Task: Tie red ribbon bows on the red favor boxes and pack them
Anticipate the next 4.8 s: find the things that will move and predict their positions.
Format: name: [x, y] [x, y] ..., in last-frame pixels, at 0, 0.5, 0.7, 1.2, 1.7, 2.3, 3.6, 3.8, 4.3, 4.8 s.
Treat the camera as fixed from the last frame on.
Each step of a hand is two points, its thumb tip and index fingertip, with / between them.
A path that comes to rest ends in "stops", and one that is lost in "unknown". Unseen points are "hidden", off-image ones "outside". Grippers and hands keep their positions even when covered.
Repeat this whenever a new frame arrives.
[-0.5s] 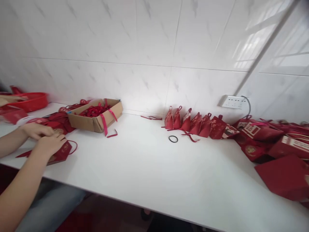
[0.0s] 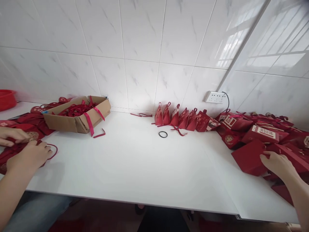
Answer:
tall red wedge-shaped box with ribbon loop: [252, 158] [217, 153] [185, 162] [164, 189] [159, 195] [163, 190] [168, 200] [168, 203] [167, 199] [168, 200]
right hand: [262, 155]/[260, 155] [232, 150]/[224, 148] [203, 152]/[198, 153] [169, 162]/[168, 152] [162, 160]/[162, 161] [158, 151]/[159, 154] [168, 164]/[163, 163] [168, 165]/[163, 163] [168, 166]/[164, 165] [165, 167]/[163, 159]

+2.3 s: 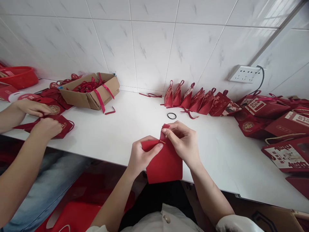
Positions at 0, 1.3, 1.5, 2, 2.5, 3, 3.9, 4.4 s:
tall red wedge-shaped box with ribbon loop: [164, 162] [169, 171] [168, 173] [168, 170] [168, 171] [165, 169] [164, 179] [166, 186]
left hand: [162, 143]/[162, 146] [165, 143]/[165, 146] [165, 142]/[165, 148] [164, 142]/[166, 147] [166, 141]/[166, 139] [160, 136]/[160, 143] [159, 131]/[157, 136] [157, 128]/[156, 132]
right hand: [163, 128]/[163, 131] [171, 141]/[167, 139] [171, 141]/[166, 139] [171, 143]/[168, 142] [168, 143]/[167, 135] [164, 143]/[163, 135] [162, 145]/[159, 140] [161, 150]/[158, 142]

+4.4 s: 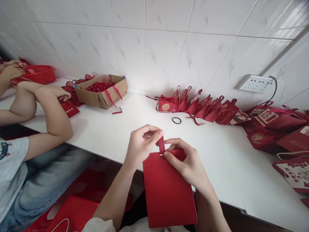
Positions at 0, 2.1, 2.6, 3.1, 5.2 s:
tall red wedge-shaped box with ribbon loop: [168, 189] hidden [216, 163] [202, 157] outside

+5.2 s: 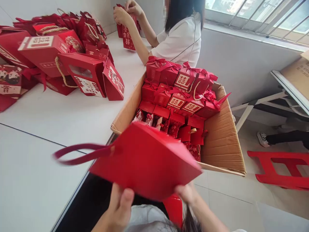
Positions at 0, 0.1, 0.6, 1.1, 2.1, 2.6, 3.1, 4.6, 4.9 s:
tall red wedge-shaped box with ribbon loop: [147, 161] [195, 136] [223, 132] [182, 122] hidden hidden hidden hidden hidden
right hand: [178, 188]/[170, 153] [208, 162]/[200, 141] [228, 145]/[245, 139] [191, 128]/[199, 121] unknown

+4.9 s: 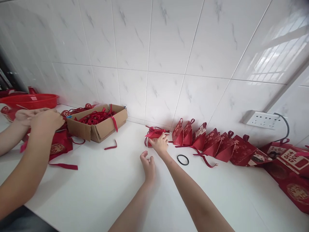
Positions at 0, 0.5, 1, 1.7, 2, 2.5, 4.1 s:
red hexagonal box with gold emblem and bow: [155, 137] [162, 156] [176, 197] [180, 203] [183, 205] [179, 202] [181, 212]
left hand: [150, 157]/[147, 153] [143, 155]/[145, 153] [162, 167]/[161, 170] [177, 178]/[171, 179] [174, 183]/[171, 188] [168, 183]/[167, 192] [184, 201]/[180, 185]
right hand: [151, 139]/[162, 133] [156, 162]/[170, 149] [206, 183]/[199, 187] [194, 193]/[199, 213] [196, 196]/[204, 215] [197, 194]/[201, 210] [198, 230]/outside

